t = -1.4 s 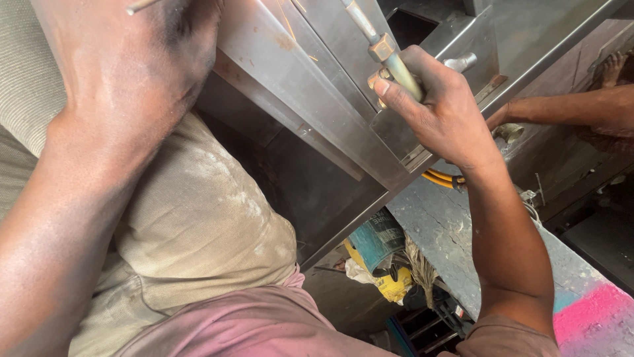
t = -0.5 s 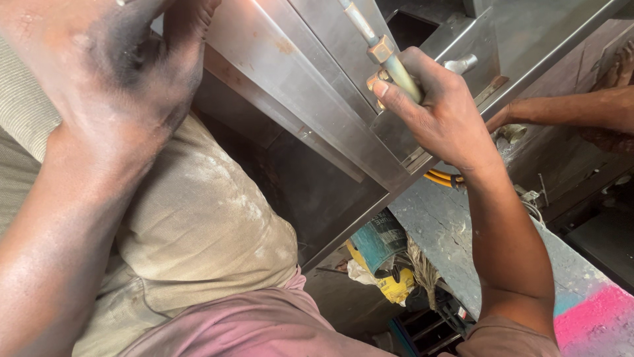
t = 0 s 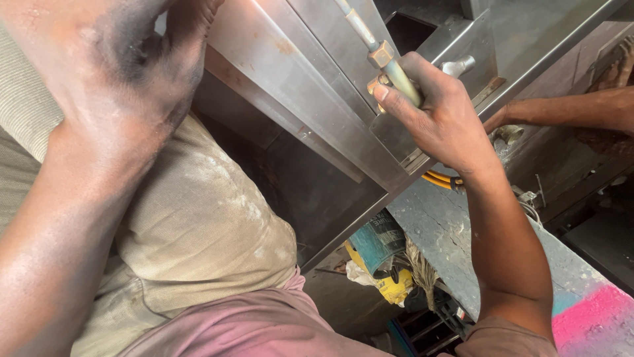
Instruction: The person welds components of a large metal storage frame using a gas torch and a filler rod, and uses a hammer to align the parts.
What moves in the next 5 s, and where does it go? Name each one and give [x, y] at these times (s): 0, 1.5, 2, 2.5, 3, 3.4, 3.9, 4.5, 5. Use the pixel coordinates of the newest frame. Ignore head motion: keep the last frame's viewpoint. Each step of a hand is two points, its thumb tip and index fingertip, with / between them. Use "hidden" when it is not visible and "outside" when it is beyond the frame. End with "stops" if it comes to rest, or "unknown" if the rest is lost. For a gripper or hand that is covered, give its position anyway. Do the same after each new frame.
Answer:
left hand: [182, 8]/[194, 9] [175, 4]/[179, 19] [173, 4]/[175, 17] [173, 6]/[175, 19] [172, 9]/[172, 18] [174, 9]/[174, 16] [183, 11]/[180, 24] [176, 7]/[196, 14] [158, 1]/[175, 10]

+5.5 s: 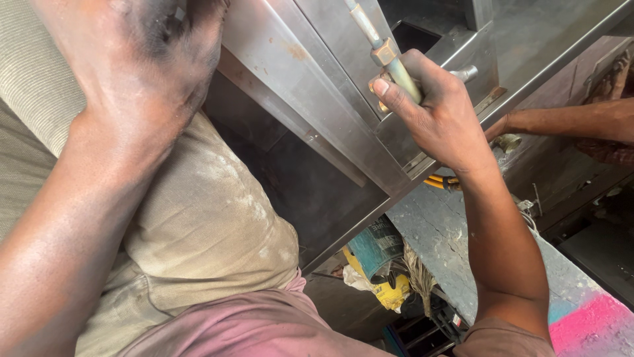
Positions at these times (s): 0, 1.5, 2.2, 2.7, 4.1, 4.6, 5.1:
left hand: outside/[186, 5] [188, 7]/[189, 12] outside outside outside unknown

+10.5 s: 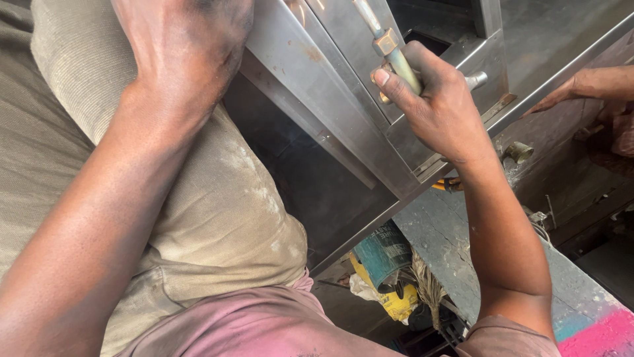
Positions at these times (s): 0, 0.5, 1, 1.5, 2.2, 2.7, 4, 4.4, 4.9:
gas welding torch: [386, 44] [397, 38] [406, 31] [387, 32] [384, 33] [395, 63] [392, 57] stops
right hand: [375, 74]/[392, 80] [386, 69]/[398, 78] [398, 64]/[403, 80] [379, 63]/[391, 80] [377, 64]/[389, 78] [392, 89]/[402, 105] [383, 85]/[400, 96] stops

